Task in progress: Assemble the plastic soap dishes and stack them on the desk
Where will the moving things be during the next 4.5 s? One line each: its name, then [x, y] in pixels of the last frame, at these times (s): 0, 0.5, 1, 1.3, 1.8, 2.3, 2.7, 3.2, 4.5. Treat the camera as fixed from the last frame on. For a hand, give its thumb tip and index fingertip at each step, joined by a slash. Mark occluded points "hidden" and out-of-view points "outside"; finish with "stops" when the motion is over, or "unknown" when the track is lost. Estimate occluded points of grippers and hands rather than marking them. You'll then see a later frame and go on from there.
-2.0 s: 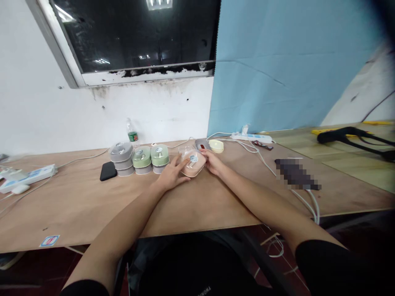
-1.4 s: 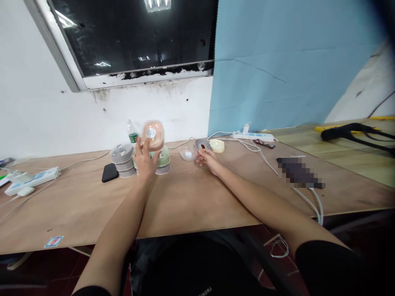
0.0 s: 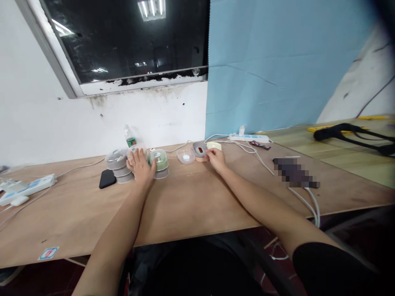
cream soap dish base: [214, 146] [214, 147] [218, 149] [211, 139] [188, 180] [188, 179] [188, 176] [186, 180] hidden
gray slotted soap dish insert: [200, 149] [200, 149] [200, 149] [200, 149] [200, 149] [201, 150] [199, 140] [185, 165] [185, 175]
left hand: [155, 159]/[142, 149] [166, 165]/[161, 152] [187, 183]/[189, 173] [185, 181]/[185, 164] [187, 185]/[188, 177] [187, 184]/[186, 175] [185, 184]/[185, 165] [180, 169]/[173, 158] [181, 174]/[176, 166]
right hand: [207, 150]/[206, 152] [215, 155]/[216, 147] [216, 154]/[218, 152] [213, 146]/[218, 145] [191, 168]/[196, 169] [202, 160]/[203, 158] [202, 153]/[207, 150] [194, 159]/[200, 167] [194, 165]/[193, 163]

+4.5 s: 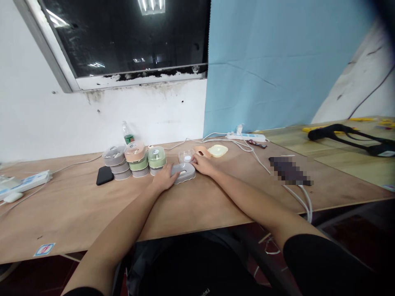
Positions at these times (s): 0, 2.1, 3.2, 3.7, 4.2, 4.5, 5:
gray slotted soap dish insert: [183, 172] [185, 173] [158, 151] [158, 151] [157, 151] stops
clear plastic lid: [186, 156] [186, 168] [159, 147] [157, 147] [156, 147] stops
cream soap dish base: [218, 150] [218, 150] [218, 150] [218, 150] [216, 150] [219, 149] [205, 139]
right hand: [192, 162]/[191, 161] [190, 162]/[198, 169] [190, 160]/[196, 167] [201, 151]/[202, 156] [217, 153]/[216, 152] [213, 157]/[214, 154] [205, 149]/[210, 148]

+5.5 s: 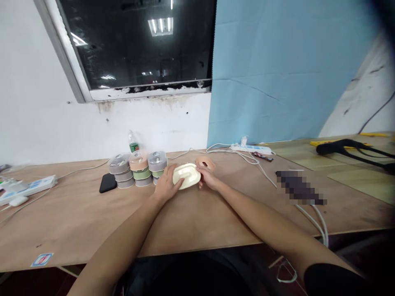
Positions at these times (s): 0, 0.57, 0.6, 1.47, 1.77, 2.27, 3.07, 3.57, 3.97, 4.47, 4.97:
cream soap dish base: [186, 175] [187, 187] [187, 187] [187, 189] [187, 189] [187, 189] [187, 189] hidden hidden hidden hidden
pink slotted soap dish insert: [206, 164] [206, 164] [206, 164] [206, 164] [206, 164] [204, 163] [190, 164] [187, 187] [187, 188] [191, 191] [191, 191]
left hand: [183, 178]/[177, 164] [182, 186]/[180, 180] [181, 186]/[180, 180] [182, 181]/[177, 165] [181, 178]/[176, 166] [178, 177]/[178, 175] [181, 177]/[171, 162] [177, 180]/[174, 184] [177, 180]/[176, 184] [179, 181]/[177, 187] [183, 183]/[180, 174]
right hand: [195, 166]/[195, 173] [198, 171]/[196, 166] [197, 172]/[195, 166] [200, 161]/[202, 164] [196, 166]/[196, 170] [204, 171]/[203, 167] [200, 159]/[196, 160] [190, 177]/[192, 183] [191, 177]/[188, 170] [201, 173]/[195, 170] [195, 175]/[195, 174]

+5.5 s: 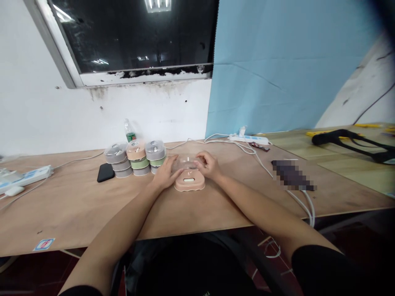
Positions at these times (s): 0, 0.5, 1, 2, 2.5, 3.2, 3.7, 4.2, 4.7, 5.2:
pink slotted soap dish insert: [189, 180] [189, 180] [194, 180] [192, 174] [186, 169] [184, 167] [183, 169] [182, 169] [182, 168] [177, 162]
clear plastic lid: [188, 162] [189, 170] [194, 174] [191, 169] [185, 165] [183, 164] [182, 165] [181, 165] [181, 165] [177, 159]
left hand: [182, 169]/[178, 156] [182, 168]/[176, 156] [191, 188]/[183, 164] [184, 177]/[183, 164] [179, 173]/[179, 162] [183, 173]/[178, 163] [183, 171]/[176, 163] [186, 178]/[178, 161] [186, 175]/[177, 163] [187, 179]/[188, 173]
right hand: [194, 161]/[195, 157] [189, 161]/[190, 161] [188, 167]/[189, 167] [195, 177]/[187, 161] [189, 180]/[184, 157] [189, 178]/[185, 158] [189, 175]/[185, 161] [188, 176]/[185, 162] [187, 176]/[183, 162] [185, 175]/[184, 155]

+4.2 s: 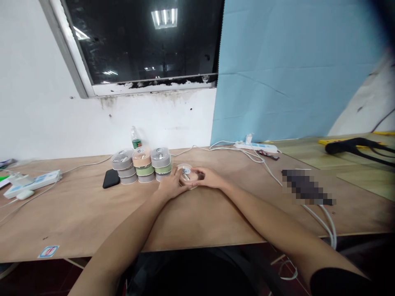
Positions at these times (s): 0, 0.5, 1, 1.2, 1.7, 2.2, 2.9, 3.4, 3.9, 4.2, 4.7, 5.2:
pink slotted soap dish insert: [188, 177] [187, 176] [183, 170] stops
clear plastic lid: [186, 173] [186, 172] [182, 167] [181, 167] [181, 167] [181, 167] [182, 166] [210, 158] [218, 160] [209, 159] [202, 158] [196, 161]
left hand: [192, 186]/[183, 169] [192, 184]/[183, 170] [193, 188]/[194, 182] [193, 193]/[193, 186] [192, 192]/[191, 185] stops
right hand: [193, 184]/[190, 169] [193, 184]/[189, 169] [190, 183]/[189, 162] [192, 185]/[190, 165] [192, 185]/[189, 176] [192, 185]/[189, 175] [189, 174]/[186, 165] [201, 167]/[202, 168] [211, 162]/[220, 157] [206, 160]/[213, 157] [211, 160]/[212, 164] [201, 164]/[199, 160]

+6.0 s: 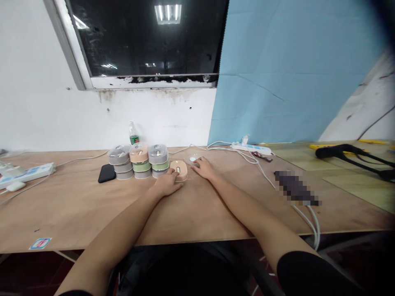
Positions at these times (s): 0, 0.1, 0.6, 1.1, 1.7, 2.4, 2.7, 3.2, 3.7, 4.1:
cream soap dish base: hidden hidden hidden hidden hidden [193, 160] [206, 159] [204, 160] [207, 158] [209, 152]
pink slotted soap dish insert: [178, 170] [179, 171] [179, 171] [180, 170] [183, 165] [179, 162] [186, 168] [187, 171] stops
left hand: [183, 185]/[180, 175] [183, 185]/[180, 176] [184, 185]/[181, 178] [180, 181]/[181, 176] [183, 174]/[184, 169] [177, 166]/[177, 164] [185, 176]/[186, 172] [187, 179]/[188, 176] stops
right hand: [192, 166]/[193, 163] [193, 166]/[194, 164] [192, 167]/[195, 168] [191, 170]/[191, 166] [191, 166]/[190, 162] [200, 162]/[198, 159] [215, 157]/[214, 155] [198, 166]/[203, 162] [203, 164]/[207, 163] [211, 157]/[211, 159]

